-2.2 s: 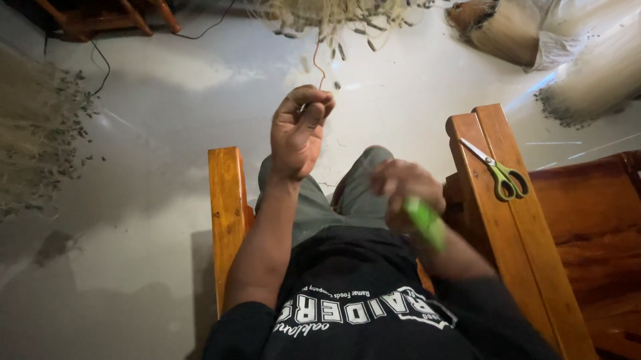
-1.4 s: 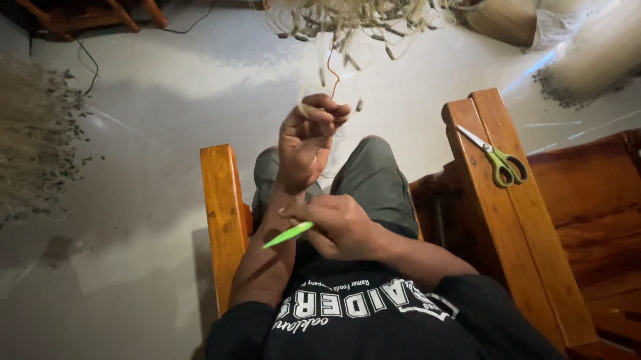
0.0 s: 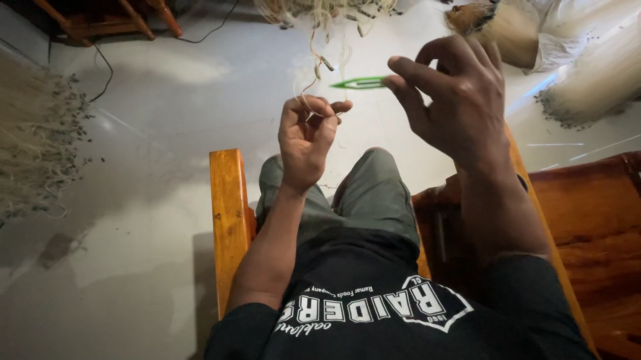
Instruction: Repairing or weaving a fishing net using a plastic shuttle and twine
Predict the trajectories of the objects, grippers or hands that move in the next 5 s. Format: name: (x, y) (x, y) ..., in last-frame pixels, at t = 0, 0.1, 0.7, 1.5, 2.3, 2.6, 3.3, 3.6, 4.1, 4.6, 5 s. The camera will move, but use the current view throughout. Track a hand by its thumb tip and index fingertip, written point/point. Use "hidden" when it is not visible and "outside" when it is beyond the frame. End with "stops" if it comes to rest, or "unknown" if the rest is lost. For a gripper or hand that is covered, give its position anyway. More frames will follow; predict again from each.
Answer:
green plastic netting shuttle: (381, 82) (374, 76) (329, 132) (393, 146) (332, 116) (495, 179) (336, 180) (336, 183) (345, 195) (385, 177) (391, 178)
pale fishing net with sinkers and orange cord: (325, 14) (322, 15) (346, 19) (374, 22) (355, 14) (348, 18) (350, 28) (357, 33) (372, 28) (364, 5) outside
left hand: (333, 119)/(323, 110) (336, 122)/(328, 116) (344, 124)/(334, 114) (292, 121)/(302, 107) (334, 115)/(329, 110) (317, 111)/(319, 109) (310, 121)/(317, 119) (311, 126)/(318, 125) (334, 130)/(324, 128) (332, 117)/(309, 86) (345, 114)/(349, 97)
right hand: (387, 75)/(390, 66) (376, 67)/(387, 67) (336, 120)/(328, 109) (383, 163)/(377, 153) (339, 120)/(335, 102) (463, 159)/(455, 162) (332, 185)/(318, 173) (332, 188)/(320, 176) (334, 196)/(323, 188) (361, 176)/(352, 171) (371, 177)/(358, 170)

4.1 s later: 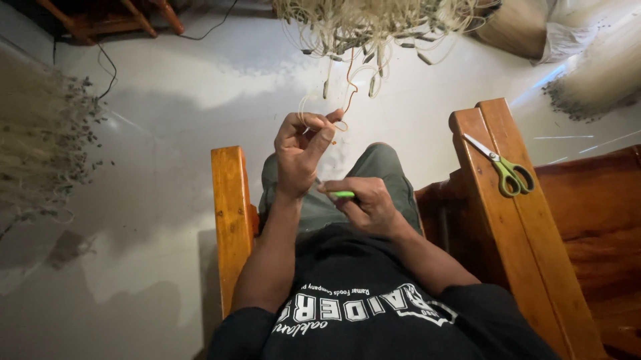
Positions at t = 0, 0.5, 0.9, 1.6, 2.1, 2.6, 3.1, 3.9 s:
green plastic netting shuttle: (344, 194) (384, 176) (390, 177) (517, 195) (377, 108) (350, 109) (503, 126) (382, 169)
pale fishing net with sinkers and orange cord: (369, 24) (359, 0) outside outside (340, 6) (354, 11) (374, 16) (360, 9)
left hand: (332, 129)/(322, 127) (329, 116)/(305, 85) (342, 112)/(346, 95) (294, 81)/(298, 89) (305, 96)/(309, 102) (334, 112)/(337, 113) (330, 98)/(336, 106) (330, 69)/(342, 63)
right hand: (332, 195)/(321, 188) (359, 175)/(350, 171) (369, 176)/(356, 169) (517, 195)/(488, 172) (382, 108)/(379, 91) (353, 125)/(363, 87) (433, 129)/(433, 110) (378, 176)/(368, 165)

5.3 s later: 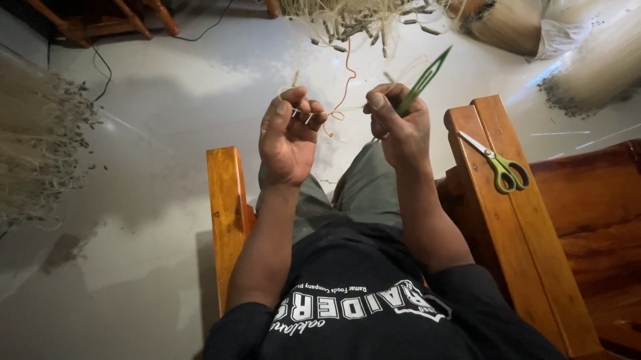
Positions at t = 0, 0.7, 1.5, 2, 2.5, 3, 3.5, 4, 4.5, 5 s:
green plastic netting shuttle: (413, 94) (432, 110) (409, 95) (369, 114) (357, 284) (346, 283) (371, 270) (362, 92) (324, 132) (367, 228)
pale fishing net with sinkers and orange cord: (356, 18) (367, 20) (345, 7) (340, 8) (340, 6) (350, 10) (352, 10) (342, 8) (338, 9) (330, 12)
left hand: (285, 105)/(300, 89) (309, 107)/(315, 86) (319, 108)/(328, 85) (329, 114)/(336, 106) (314, 106)/(315, 101) (313, 111)/(305, 102) (341, 123)/(324, 115) (333, 124)/(317, 116) (340, 121)/(334, 121) (284, 120)/(293, 103)
right hand: (374, 95)/(372, 94) (393, 104)/(392, 100) (429, 94)/(406, 64) (364, 127)/(371, 96) (345, 283)/(328, 281) (337, 299)/(317, 282) (369, 257)/(340, 253) (375, 93)/(368, 90) (329, 131)/(325, 136) (377, 216)/(359, 212)

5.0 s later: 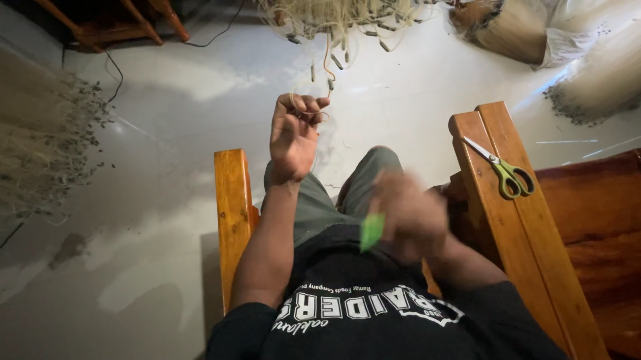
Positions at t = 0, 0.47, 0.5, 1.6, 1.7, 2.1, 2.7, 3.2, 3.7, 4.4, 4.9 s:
green plastic netting shuttle: (373, 228) (348, 120) (349, 120) (336, 182) (343, 172) (372, 160) (373, 180) (358, 129) (354, 108) (468, 110) (408, 144)
pale fishing net with sinkers and orange cord: (339, 18) (353, 19) (354, 18) (366, 27) (362, 27) (360, 28) (351, 21) (356, 17) (364, 15) (365, 11) (356, 1)
left hand: (292, 122)/(301, 106) (305, 129)/(308, 113) (307, 127)/(309, 114) (315, 118)/(316, 118) (317, 120)/(317, 119) (316, 124)/(317, 122) (336, 135)/(317, 128) (310, 106)/(309, 117) (318, 105)/(318, 113) (353, 104)/(339, 112) (370, 101)/(350, 115)
right hand: (383, 216)/(364, 213) (358, 122)/(352, 115) (356, 121)/(351, 112) (331, 191)/(316, 168) (336, 186)/(323, 159) (355, 171)/(343, 157) (350, 181)/(340, 174) (367, 129)/(367, 118) (362, 105)/(365, 100) (399, 125)/(395, 119) (376, 138)/(369, 134)

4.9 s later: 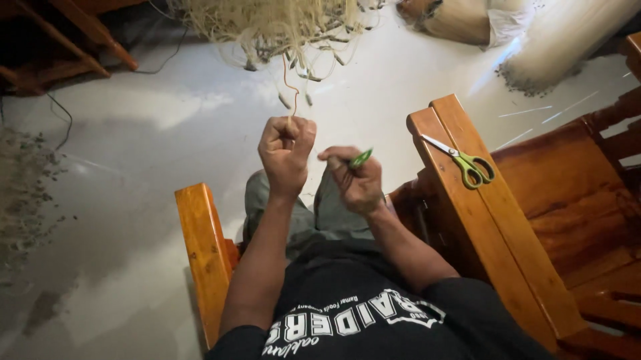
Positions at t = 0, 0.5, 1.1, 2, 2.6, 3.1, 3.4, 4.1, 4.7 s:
green plastic netting shuttle: (360, 159) (464, 165) (316, 118) (378, 106) (342, 148) (324, 122) (333, 108) (354, 96) (341, 98)
pale fishing net with sinkers and orange cord: (280, 26) (277, 33) (287, 21) (304, 8) (285, 6) outside outside outside outside
left hand: (314, 122)/(297, 139) (284, 115)/(283, 125) (280, 122)/(281, 129) (288, 104)/(294, 111) (305, 108)/(292, 119) (301, 104)/(299, 117) (298, 110)/(299, 120) (301, 112)/(303, 123) (303, 109)/(305, 118)
right hand: (328, 157)/(320, 154) (440, 151)/(452, 137) (316, 117)/(322, 98) (380, 124)/(369, 119) (321, 148)/(313, 144) (334, 122)/(323, 110) (350, 103)/(341, 105) (351, 93)/(345, 97) (349, 92)/(344, 94)

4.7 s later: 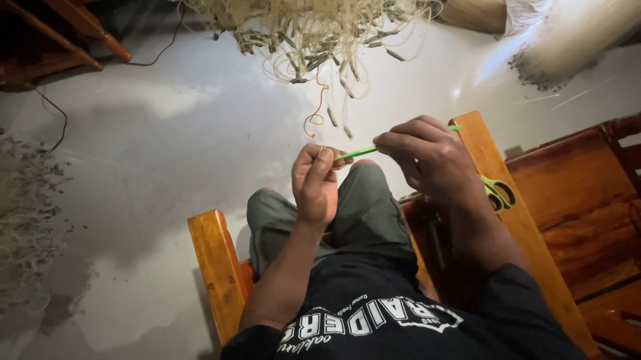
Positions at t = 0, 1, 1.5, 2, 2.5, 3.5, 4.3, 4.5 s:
green plastic netting shuttle: (373, 149) (375, 197) (371, 243) (312, 195) (296, 179) (288, 178) stops
green-handled scissors: (489, 187) (489, 187) (489, 187) (489, 187) (477, 177) (445, 167) (372, 138) (373, 138)
pale fishing net with sinkers and orange cord: (316, 30) (292, 8) (282, 29) (275, 34) (272, 31) (266, 34) (263, 43) (263, 44)
left hand: (328, 152)/(330, 160) (354, 166)/(335, 175) (337, 171)/(316, 188) (328, 179)/(318, 170) (292, 161)/(296, 159) (287, 150)/(286, 149) (289, 152)/(291, 151) (289, 152)/(291, 151)
right hand: (382, 143)/(376, 144) (364, 212)/(362, 202) (346, 236)/(339, 235) (320, 213)/(318, 189) (486, 186)/(494, 167) (435, 179)/(455, 152) (396, 137)/(379, 117) (397, 138)/(379, 116)

